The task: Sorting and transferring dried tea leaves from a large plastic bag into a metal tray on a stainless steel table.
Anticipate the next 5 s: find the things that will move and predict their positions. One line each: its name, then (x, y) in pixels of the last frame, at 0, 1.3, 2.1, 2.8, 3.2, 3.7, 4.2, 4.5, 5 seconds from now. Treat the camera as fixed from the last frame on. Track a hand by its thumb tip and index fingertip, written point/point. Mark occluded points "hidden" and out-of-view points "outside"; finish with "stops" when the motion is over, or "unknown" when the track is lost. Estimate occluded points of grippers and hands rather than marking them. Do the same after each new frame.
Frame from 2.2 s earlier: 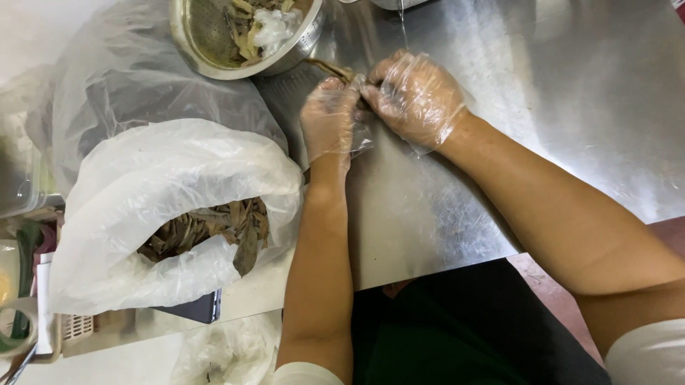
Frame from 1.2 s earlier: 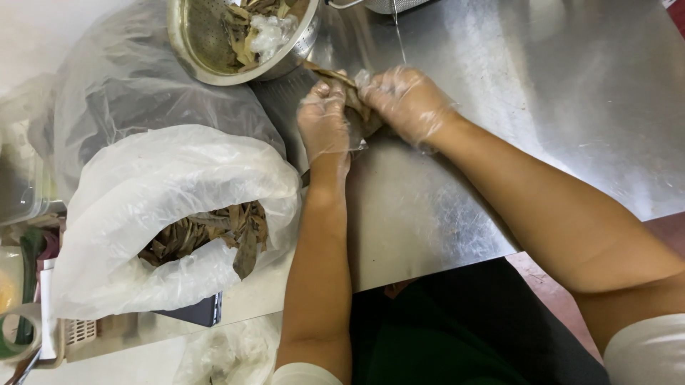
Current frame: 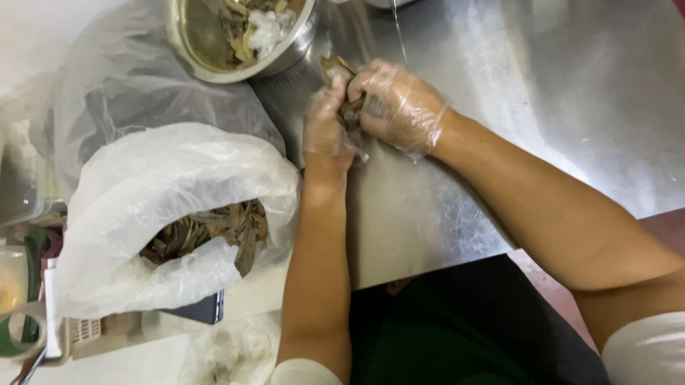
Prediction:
bunch of dried tea leaves: (348, 98) (346, 92) (385, 101) (371, 97) (393, 65) (337, 125) (338, 126) (349, 135) (408, 95)
left hand: (337, 76)/(350, 77) (343, 74)/(359, 68) (392, 99)/(399, 83) (378, 92)/(384, 70) (365, 75)/(382, 72) (316, 81)/(333, 94) (325, 82)/(327, 81) (295, 80)/(310, 90) outside
right hand: (358, 115)/(346, 100) (354, 113)/(358, 99) (381, 55)/(390, 49) (364, 86)/(367, 76) (399, 30)/(404, 26) (342, 112)/(335, 98) (355, 88)/(343, 78) (361, 143)/(352, 130) (394, 84)/(401, 83)

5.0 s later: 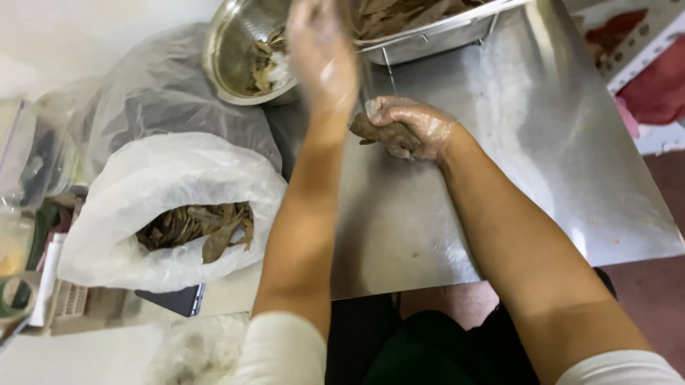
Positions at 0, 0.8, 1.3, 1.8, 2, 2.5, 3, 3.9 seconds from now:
bunch of dried tea leaves: (385, 133) (384, 119) (374, 104) (363, 115) (361, 120) (373, 121) (382, 129) (355, 132)
long dark brown tea leaf: hidden hidden (338, 134) (347, 138) (352, 140) (364, 138) (380, 131) hidden
thin curled tea leaf: (327, 130) (327, 130) (334, 118) hidden hidden hidden hidden hidden
left hand: (327, 23)/(332, 22) (321, 185)/(318, 168) (327, 109)/(337, 100) (341, 112)/(351, 103) (344, 114)/(355, 103) (355, 112)/(365, 112) (369, 130)/(366, 113) (346, 119)/(348, 120)
right hand: (374, 122)/(381, 122) (375, 108)/(384, 103) (371, 84)/(381, 85) (350, 101)/(368, 95) (345, 103)/(360, 100) (352, 101)/(366, 99) (357, 104)/(374, 98) (345, 126)/(360, 113)

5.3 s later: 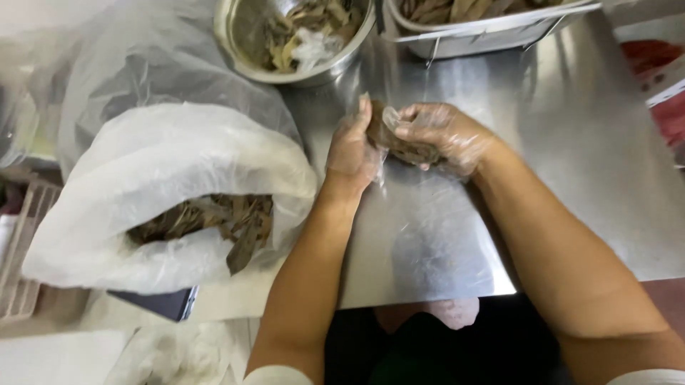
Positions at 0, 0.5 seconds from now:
bunch of dried tea leaves: (398, 139) (432, 94)
left hand: (373, 94)/(388, 102) (382, 104)/(371, 126)
right hand: (394, 137)/(394, 125) (416, 95)/(429, 70)

